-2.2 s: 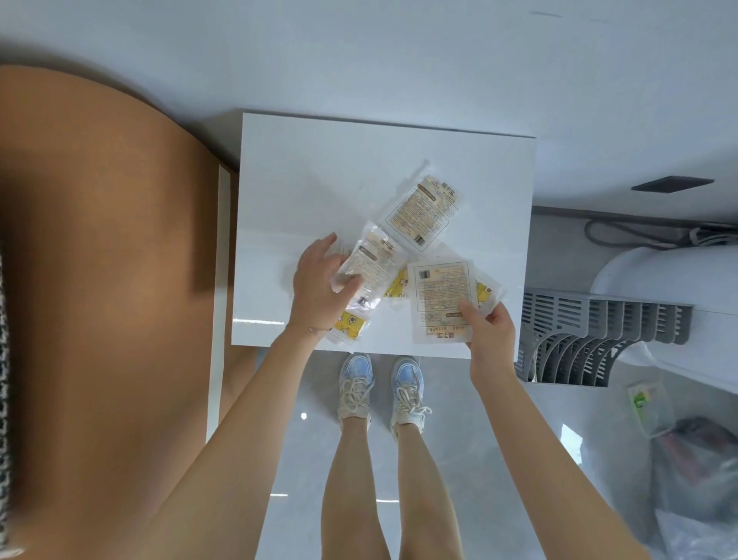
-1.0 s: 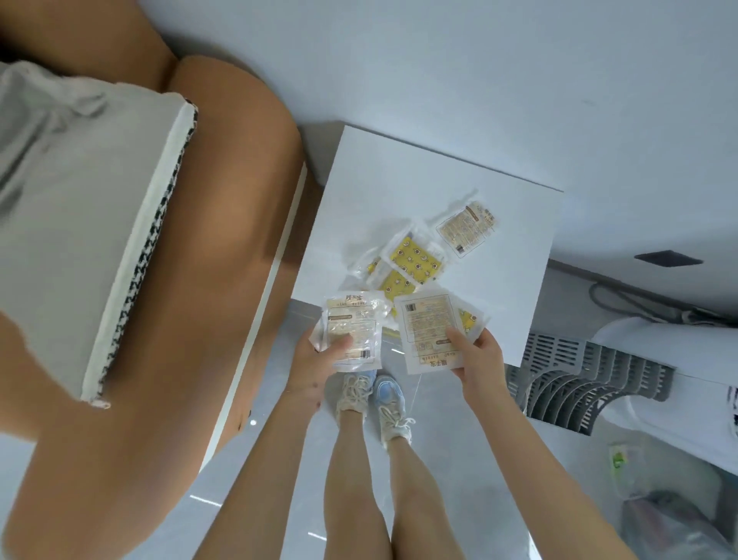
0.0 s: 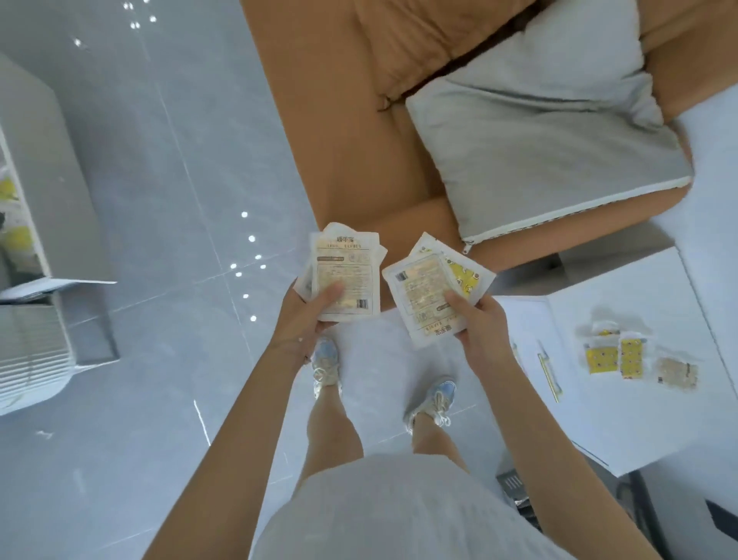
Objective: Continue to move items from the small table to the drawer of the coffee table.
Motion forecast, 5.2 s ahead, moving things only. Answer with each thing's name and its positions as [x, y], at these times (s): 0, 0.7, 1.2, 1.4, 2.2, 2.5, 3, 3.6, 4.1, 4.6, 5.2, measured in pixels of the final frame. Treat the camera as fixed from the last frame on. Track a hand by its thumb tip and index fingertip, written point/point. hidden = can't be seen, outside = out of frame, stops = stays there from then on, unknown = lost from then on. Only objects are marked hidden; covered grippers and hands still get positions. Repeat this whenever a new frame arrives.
bunch of clear snack packets with printed labels: [344, 272] [90, 245] [3, 167] outside outside outside [4, 216] outside outside hidden hidden
fanned bunch of beige and yellow snack packets: [431, 291] [214, 220] [94, 118] [44, 94] outside outside [1, 153] [11, 154] [11, 154] hidden hidden
left hand: [346, 286]/[345, 266] [74, 250]/[80, 241] outside outside outside outside outside outside outside outside [239, 405]/[297, 444]
right hand: [443, 297]/[445, 285] [194, 214]/[199, 199] [58, 95]/[51, 76] outside/[0, 37] outside outside outside outside outside outside [157, 446]/[164, 517]

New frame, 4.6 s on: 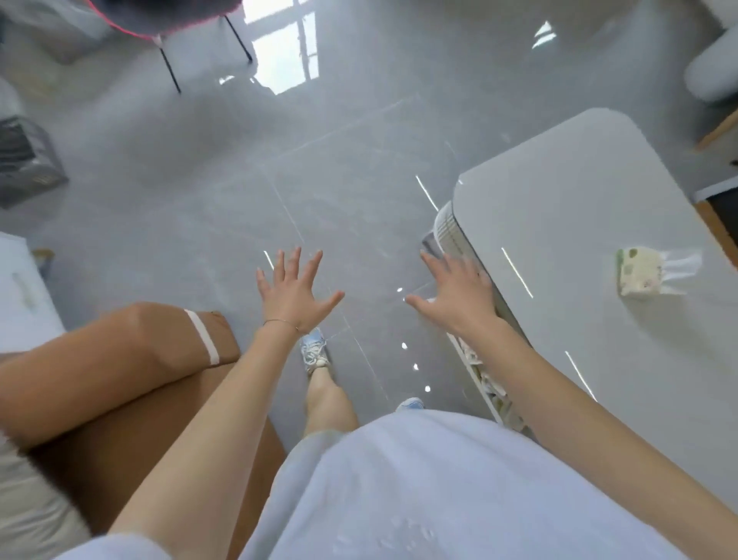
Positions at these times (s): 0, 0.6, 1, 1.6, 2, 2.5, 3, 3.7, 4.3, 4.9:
left hand: [342, 289]/[319, 248] [66, 230]/[15, 207] outside outside outside outside outside outside outside outside
right hand: [407, 292]/[425, 247] [106, 196]/[105, 148] outside outside outside outside outside outside outside outside

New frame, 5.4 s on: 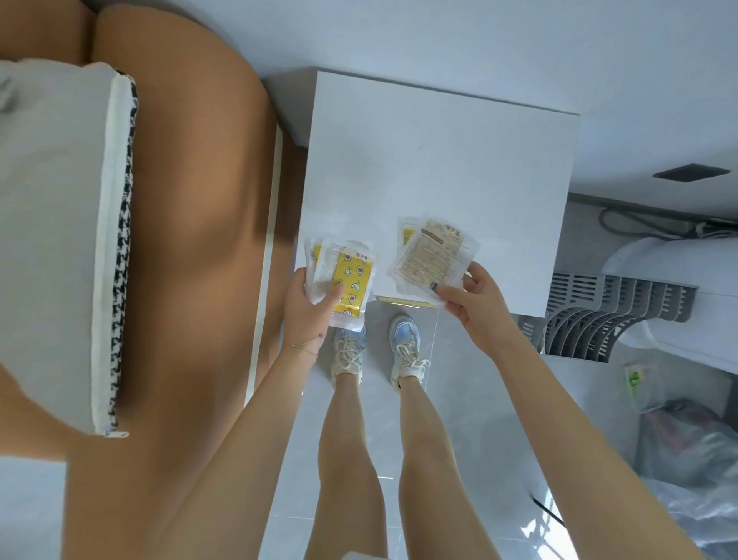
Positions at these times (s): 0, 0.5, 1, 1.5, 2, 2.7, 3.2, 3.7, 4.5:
bunch of yellow patterned snack packets: [345, 283] [308, 319] [168, 494] outside outside outside outside outside outside
pair of beige and yellow snack packets: [432, 257] [397, 274] [258, 366] outside outside outside outside outside outside
left hand: [344, 285]/[332, 270] [295, 328]/[271, 300] [162, 519]/[115, 514] outside outside outside outside outside outside
right hand: [437, 292]/[440, 263] [405, 322]/[406, 274] [295, 437]/[262, 375] outside outside outside outside outside outside

